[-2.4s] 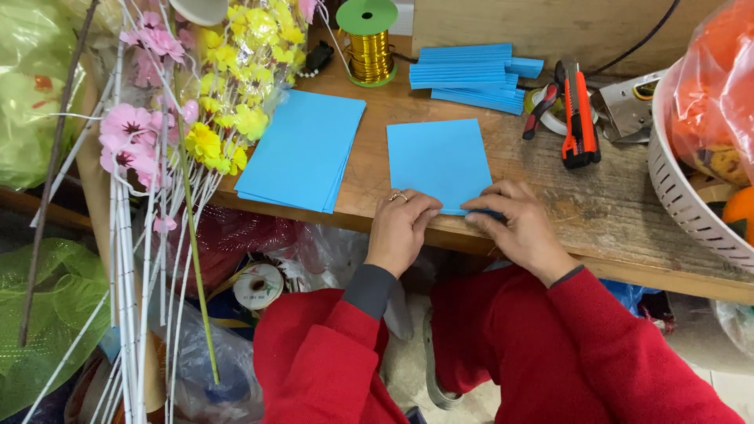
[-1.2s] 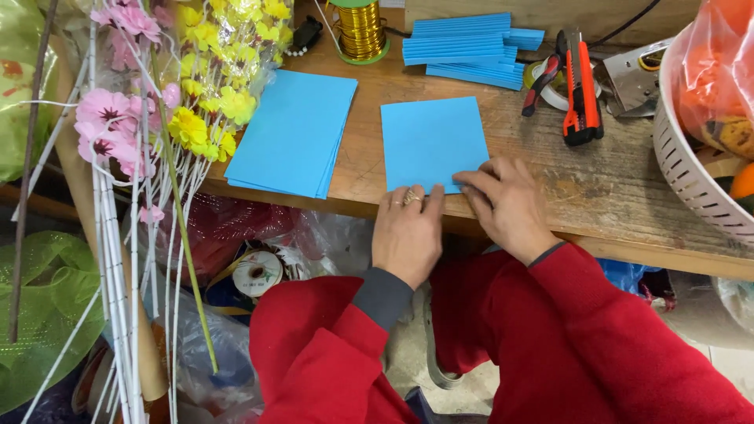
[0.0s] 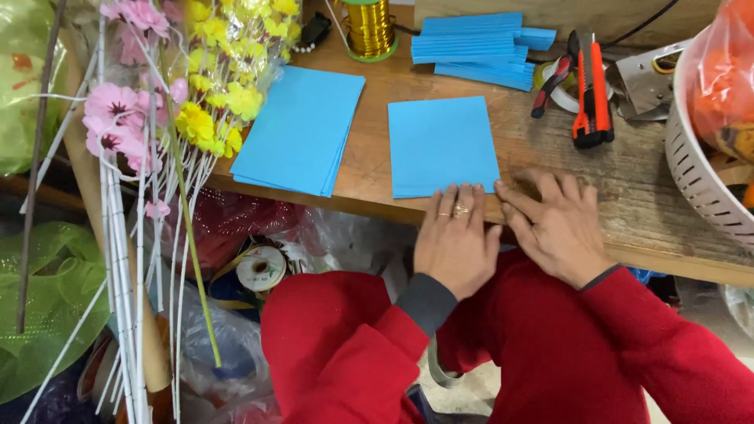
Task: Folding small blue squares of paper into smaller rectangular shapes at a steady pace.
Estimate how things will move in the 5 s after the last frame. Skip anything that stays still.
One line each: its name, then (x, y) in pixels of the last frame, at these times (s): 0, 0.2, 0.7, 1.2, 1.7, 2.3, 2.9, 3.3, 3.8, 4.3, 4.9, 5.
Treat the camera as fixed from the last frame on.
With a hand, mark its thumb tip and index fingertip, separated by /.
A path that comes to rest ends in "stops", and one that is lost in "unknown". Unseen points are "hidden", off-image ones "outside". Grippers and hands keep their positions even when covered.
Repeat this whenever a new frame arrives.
blue paper sheet: (443, 146) (442, 147) (431, 158) (444, 109) (439, 159) stops
left hand: (502, 228)/(480, 189) (457, 228)/(439, 192) (404, 213)/(381, 216) (437, 190)/(440, 168) (450, 208)/(450, 192) (438, 197)/(442, 194) (435, 199)/(436, 193) (433, 198)/(435, 194) (431, 199)/(434, 198) (430, 200)/(433, 199) (508, 240)/(474, 191) (490, 242)/(458, 193)
right hand: (509, 210)/(500, 196) (511, 210)/(500, 193) (500, 222)/(484, 202) (509, 215)/(511, 176) (502, 199)/(495, 189) (481, 192)/(479, 185) (478, 192)/(476, 187) (476, 194)/(474, 187) (458, 212)/(447, 192) (468, 216)/(458, 197) (500, 214)/(486, 194) (500, 214)/(487, 194)

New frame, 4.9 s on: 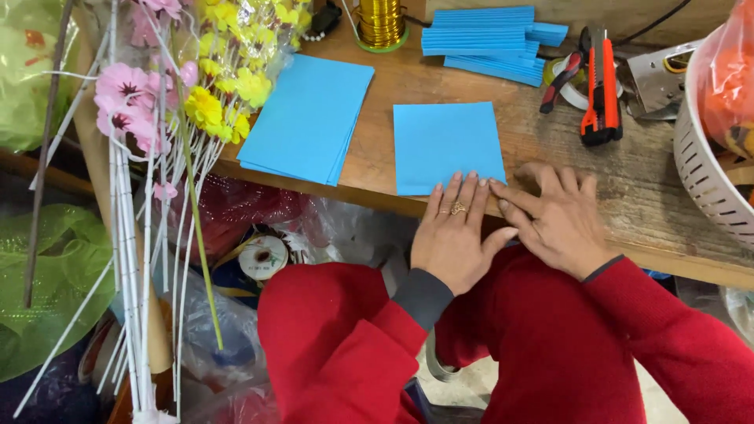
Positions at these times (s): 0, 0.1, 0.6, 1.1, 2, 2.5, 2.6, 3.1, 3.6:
blue paper sheet: (448, 147) (448, 148) (452, 149) (391, 171) (436, 143) (446, 151) stops
left hand: (514, 233)/(481, 183) (495, 234)/(465, 184) (428, 217)/(395, 180) (401, 202)/(392, 193) (427, 190)/(440, 181) (435, 189)/(440, 188) stops
right hand: (507, 207)/(493, 187) (506, 207)/(493, 187) (513, 206)/(503, 191) (490, 230)/(484, 196) (487, 195)/(484, 178) (481, 192)/(476, 186) stops

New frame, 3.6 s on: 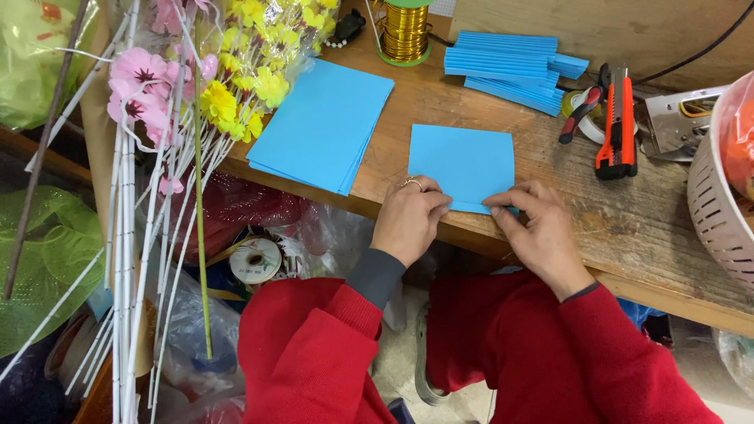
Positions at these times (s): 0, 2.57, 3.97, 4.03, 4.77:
left hand: (447, 205)/(450, 205) (470, 107)/(500, 65) (436, 205)/(444, 205) (436, 202)/(445, 203) (442, 202)/(445, 203)
right hand: (496, 210)/(486, 202) (576, 149)/(577, 150) (489, 210)/(487, 201) stops

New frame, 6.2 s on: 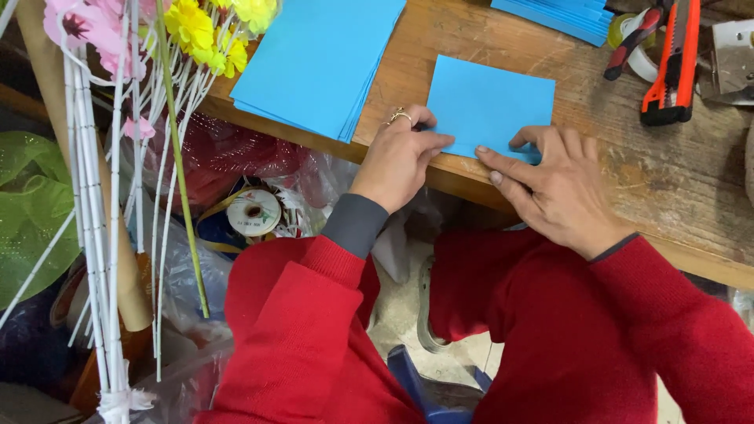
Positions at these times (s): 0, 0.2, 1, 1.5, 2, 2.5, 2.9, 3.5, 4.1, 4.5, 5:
blue paper sheet: (490, 110) (488, 111) (491, 108) (468, 140) (442, 74) (481, 119) (492, 118) stops
left hand: (437, 146)/(450, 145) (432, 142)/(450, 144) (438, 176)/(429, 130) (455, 179)/(455, 179) (448, 109)/(462, 86) (454, 169)/(478, 149) (458, 159)/(471, 152) (469, 151)/(467, 148) (466, 150)/(465, 152) stops
right hand: (499, 177)/(484, 156) (547, 183)/(527, 163) (548, 185)/(528, 161) (535, 197)/(516, 185) (563, 153)/(580, 129) (534, 172)/(527, 158) (525, 168)/(522, 158) (524, 152)/(523, 146) (518, 161)/(511, 145) (501, 171)/(491, 151) (500, 180)/(490, 159)

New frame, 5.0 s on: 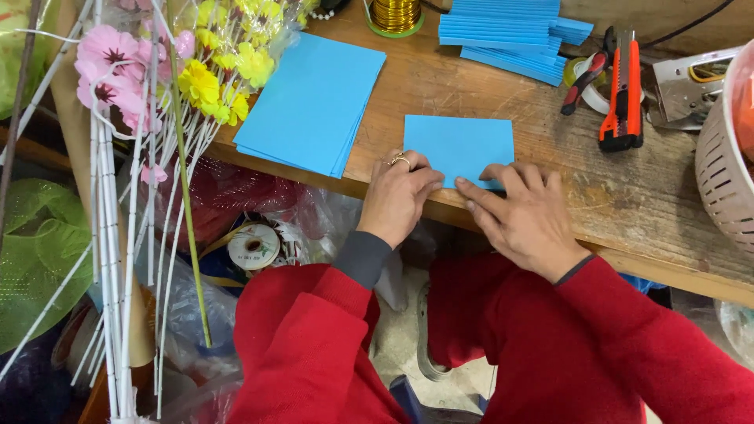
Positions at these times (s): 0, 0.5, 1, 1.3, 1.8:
blue paper sheet: (459, 151) (462, 148) (461, 150) (461, 152) (441, 165)
left hand: (441, 182)/(442, 184) (435, 180)/(440, 180) (494, 228)/(473, 176) (428, 210)/(408, 169) (418, 190)/(412, 208)
right hand: (473, 206)/(463, 187) (525, 205)/(505, 188) (526, 206)/(506, 188) (525, 204)/(506, 186) (519, 210)/(502, 192)

